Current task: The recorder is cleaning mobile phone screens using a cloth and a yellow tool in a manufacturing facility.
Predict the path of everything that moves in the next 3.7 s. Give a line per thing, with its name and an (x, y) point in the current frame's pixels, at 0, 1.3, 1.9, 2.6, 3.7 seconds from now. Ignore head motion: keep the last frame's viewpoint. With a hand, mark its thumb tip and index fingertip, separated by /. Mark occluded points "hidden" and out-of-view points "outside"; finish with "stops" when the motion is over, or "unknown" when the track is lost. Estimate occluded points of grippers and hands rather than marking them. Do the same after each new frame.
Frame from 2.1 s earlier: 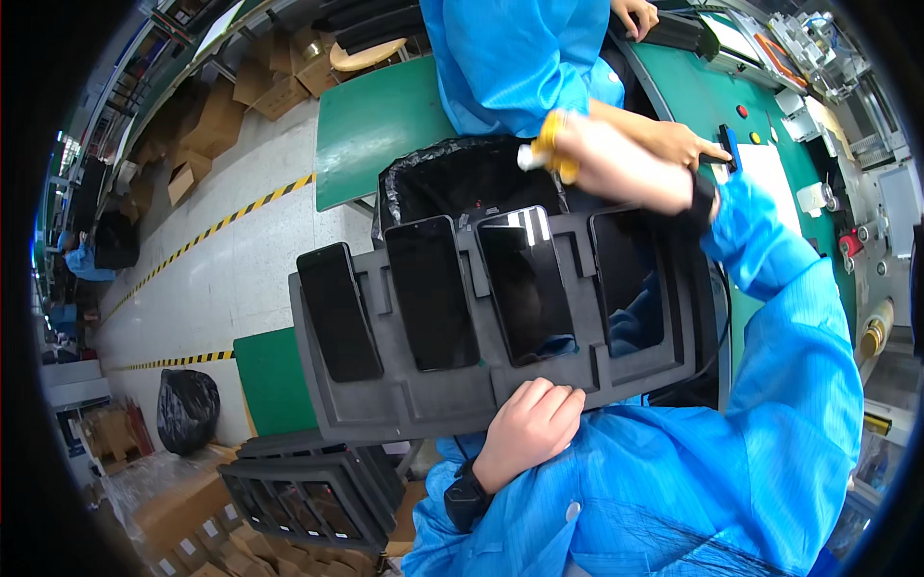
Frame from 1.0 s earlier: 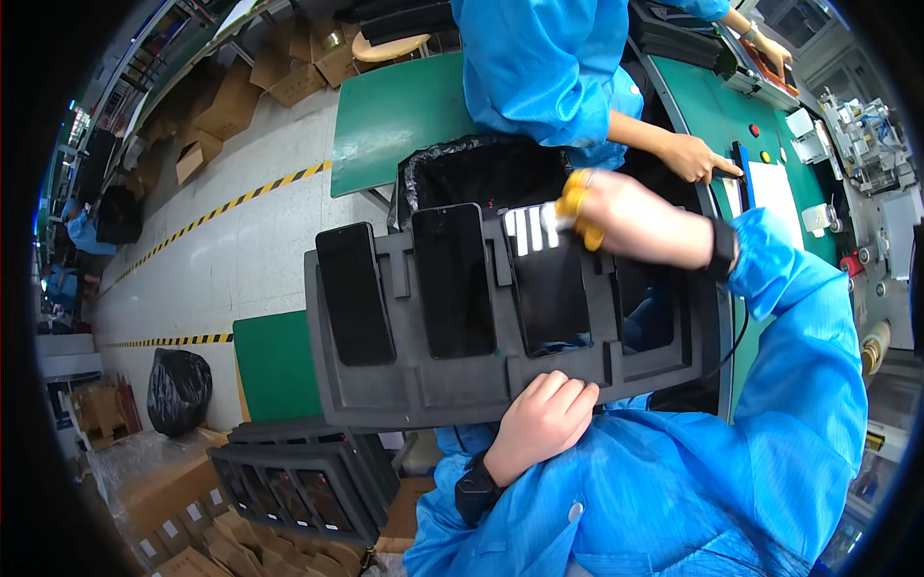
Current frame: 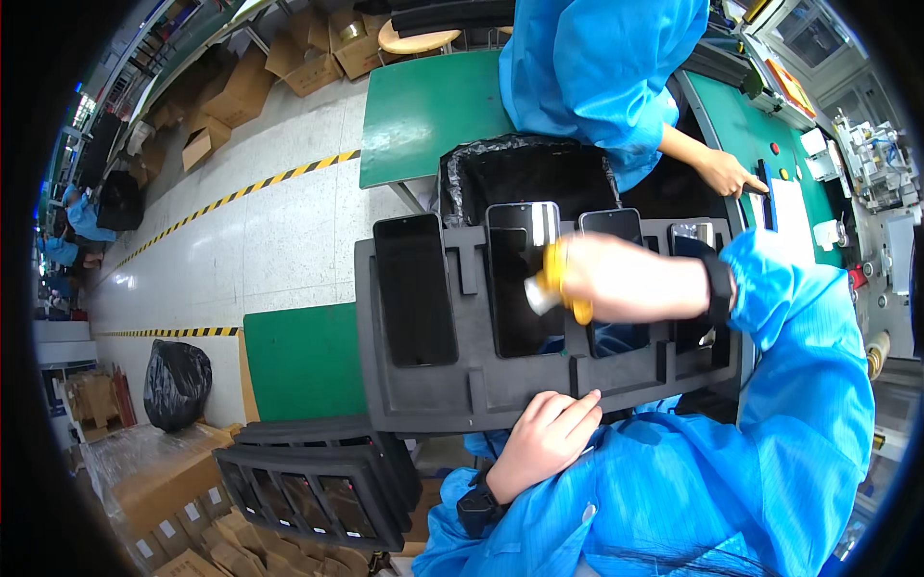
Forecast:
white cleaning cloth: (539, 294) (404, 207) (378, 292) (411, 343) (724, 311)
black foam tray of phone screens: (552, 326) (509, 317) (506, 318) (522, 329) (595, 315)
left hand: (586, 428)/(594, 413) (532, 414)/(534, 404) (536, 412)/(538, 403) (532, 405)/(532, 400) (379, 407)/(357, 355)
right hand: (570, 300)/(558, 290) (436, 213)/(413, 205) (411, 289)/(395, 286) (439, 340)/(428, 335) (725, 311)/(716, 295)

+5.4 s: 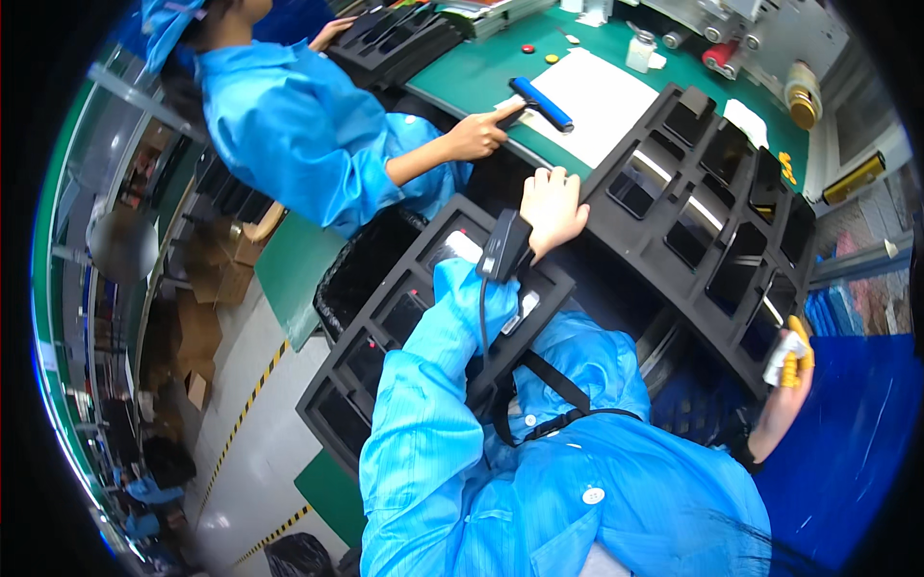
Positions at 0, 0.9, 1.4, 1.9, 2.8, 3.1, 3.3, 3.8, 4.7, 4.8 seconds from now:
white cleaning cloth: (783, 358) (478, 280) (466, 239) (410, 371) (360, 348) (358, 411) (346, 437) (391, 458) hidden hidden
black foam tray of phone screens: (703, 231) (645, 214) stops
black phone screen: (342, 421) (342, 421) (342, 421) (345, 421) (323, 419) (323, 419) (323, 419) (332, 422) (320, 419) (320, 419)
black phone screen: (368, 368) (368, 368) (368, 368) (387, 388) (358, 369) stops
black phone screen: (406, 314) (451, 326) (409, 314) stops
black phone screen: (462, 252) (484, 274) (470, 255) (446, 256) stops
clear protective films: hidden hidden hidden hidden hidden (319, 419) (319, 419) (338, 413) (356, 374) (360, 371)
left hand: (581, 210)/(573, 180) (445, 327)/(426, 322) (420, 321)/(389, 320) (379, 409)/(332, 420) (403, 414)/(389, 393) (365, 421)/(350, 410) (345, 442)/(338, 440) (394, 456)/(369, 444) (411, 403)/(388, 385) (406, 395)/(387, 376)
right hand: (793, 351)/(797, 326) (480, 276)/(469, 263) (474, 235)/(461, 217) (405, 373)/(397, 364) (368, 348)/(357, 335) (354, 409)/(349, 402) (340, 406)/(321, 392) (338, 394)/(330, 387) (350, 321)/(358, 307) (349, 316)/(357, 304)

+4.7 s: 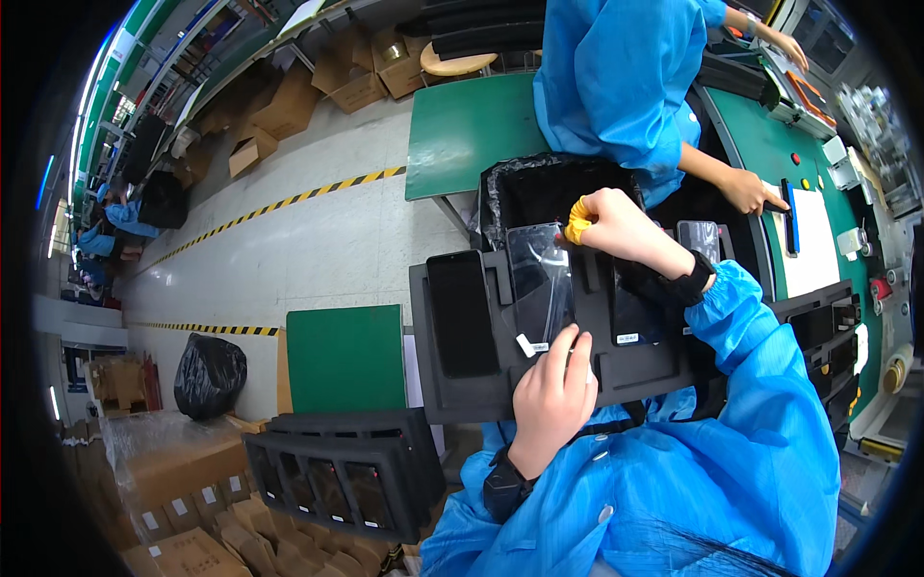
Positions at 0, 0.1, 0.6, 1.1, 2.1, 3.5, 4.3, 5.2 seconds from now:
white cleaning cloth: hidden hidden hidden hidden hidden hidden (696, 372) (625, 302)
clear protective films: (540, 293) (542, 292) (530, 289) (565, 367) (696, 307) (616, 194) hidden hidden
left hand: (581, 365)/(583, 335) (577, 352)/(578, 322) (558, 335)/(552, 303) (590, 390)/(594, 373) (685, 367)/(704, 347) (599, 189)/(594, 155) (647, 398)/(648, 383) (618, 397)/(629, 384)
right hand: (570, 237)/(578, 230) (570, 231)/(577, 226) (561, 239)/(568, 226) (633, 398)/(633, 377) (729, 300)/(731, 292) (736, 380)/(742, 365) (697, 367)/(694, 344) (645, 314)/(635, 302)

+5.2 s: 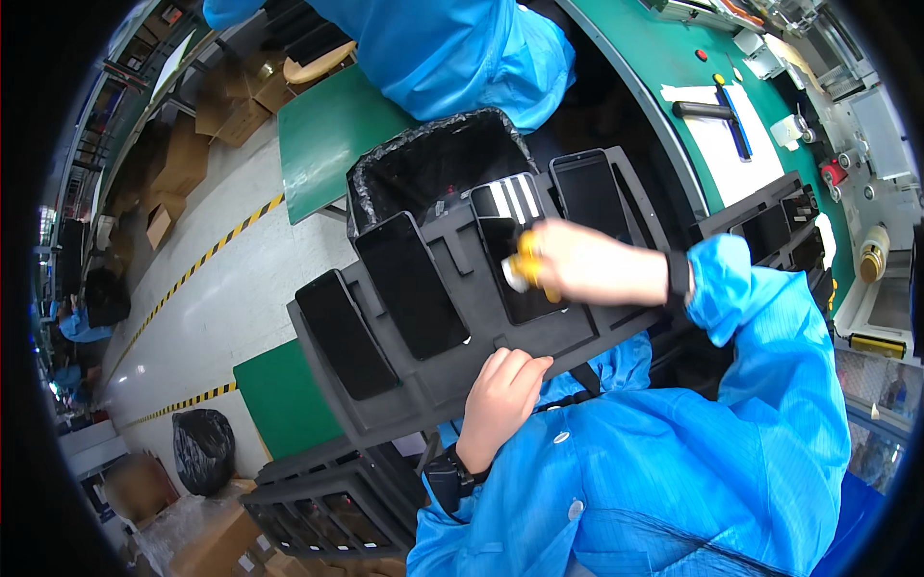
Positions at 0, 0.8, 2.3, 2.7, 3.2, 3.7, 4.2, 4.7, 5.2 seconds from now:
white cleaning cloth: (514, 273) (471, 230) (562, 174) (589, 281) (602, 245) (604, 218) (578, 127) (504, 248) (399, 181)
left hand: (540, 375)/(546, 361) (542, 373)/(546, 362) (558, 368)/(552, 359) (556, 369)/(552, 365) (552, 376)/(550, 368) (550, 379)/(549, 371) (549, 377)/(547, 368) (516, 393)/(512, 380) (510, 398)/(502, 387)
right hand: (541, 280)/(526, 269) (506, 238)/(496, 229) (586, 204)/(585, 193) (614, 298)/(609, 280) (623, 239)/(612, 227) (629, 225)/(618, 209) (594, 149)/(584, 135) (542, 251)/(520, 236) (430, 198)/(407, 189)

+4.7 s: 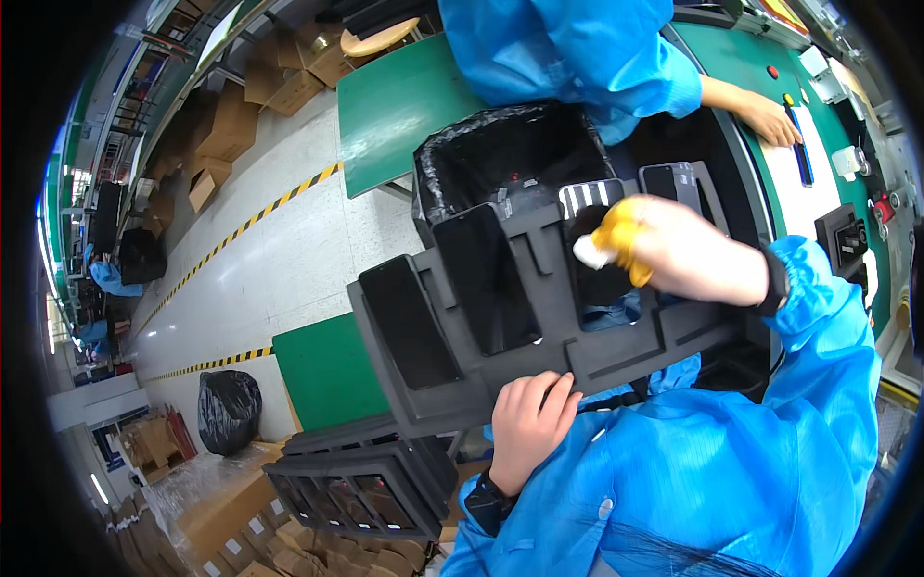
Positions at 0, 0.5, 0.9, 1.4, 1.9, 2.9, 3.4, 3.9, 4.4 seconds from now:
white cleaning cloth: (591, 251) (483, 165) (446, 173) (468, 311) (448, 342) (390, 320) (354, 198) (754, 255) (731, 287)
black foam tray: (546, 303) (544, 314) (548, 312) (542, 316) (545, 311) (534, 319) (528, 320) (552, 300) (587, 303)
black phone screen: (487, 280) (487, 280) (487, 280) (487, 280) (487, 280) (487, 280) (487, 280) (501, 274) (516, 280)
black phone screen: (601, 255) (601, 255) (601, 255) (601, 255) (601, 255) (601, 255) (601, 255) (608, 252) (621, 258)
black phone screen: (673, 202) (673, 202) (673, 202) (673, 202) (673, 202) (673, 202) (678, 220) (683, 236) (700, 248)
left hand: (575, 395)/(574, 383) (569, 401)/(564, 389) (572, 400)/(565, 390) (574, 399)/(566, 389) (578, 397)/(570, 390) (584, 394)/(576, 388) (581, 393)/(573, 387) (425, 404)/(380, 378) (401, 421)/(367, 372)
right hand: (627, 259)/(609, 242) (514, 187)/(491, 174) (480, 215)/(461, 206) (495, 312)/(487, 301) (476, 347)/(458, 333) (407, 329)/(411, 317) (388, 198)/(356, 195) (751, 249)/(743, 224) (732, 285)/(724, 262)

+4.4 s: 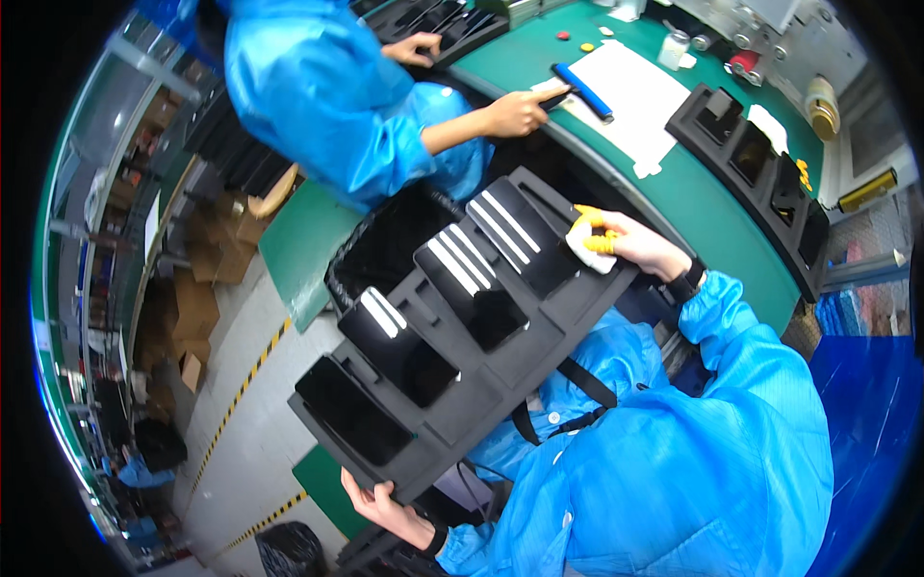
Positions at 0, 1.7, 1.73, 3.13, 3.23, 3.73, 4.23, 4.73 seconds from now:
white cleaning cloth: (588, 245) (555, 299) (548, 297) hidden hidden hidden hidden hidden
black foam tray: (462, 335) (704, 226) stops
black phone screen: hidden (381, 418) (381, 418) (370, 413) (373, 413) (363, 414) (360, 408) (357, 406)
black phone screen: hidden (401, 369) (401, 372) (398, 392) (404, 388) (396, 390) (364, 394) (364, 394)
clear protective film: hidden hidden hidden hidden hidden hidden (371, 398) (418, 486)
left hand: (385, 487)/(347, 460) (469, 363)/(446, 349) (469, 366)/(446, 353) (400, 406)/(369, 421) (411, 400)/(368, 410) (393, 401)/(346, 407) (391, 429)/(360, 431) (408, 467)/(397, 467)
right hand: (584, 244)/(569, 230) (568, 288)/(554, 281) (549, 286)/(533, 282) (422, 379)/(423, 327) (421, 390)/(419, 334) (409, 379)/(414, 327) (352, 360)/(354, 337) (398, 469)/(386, 466)

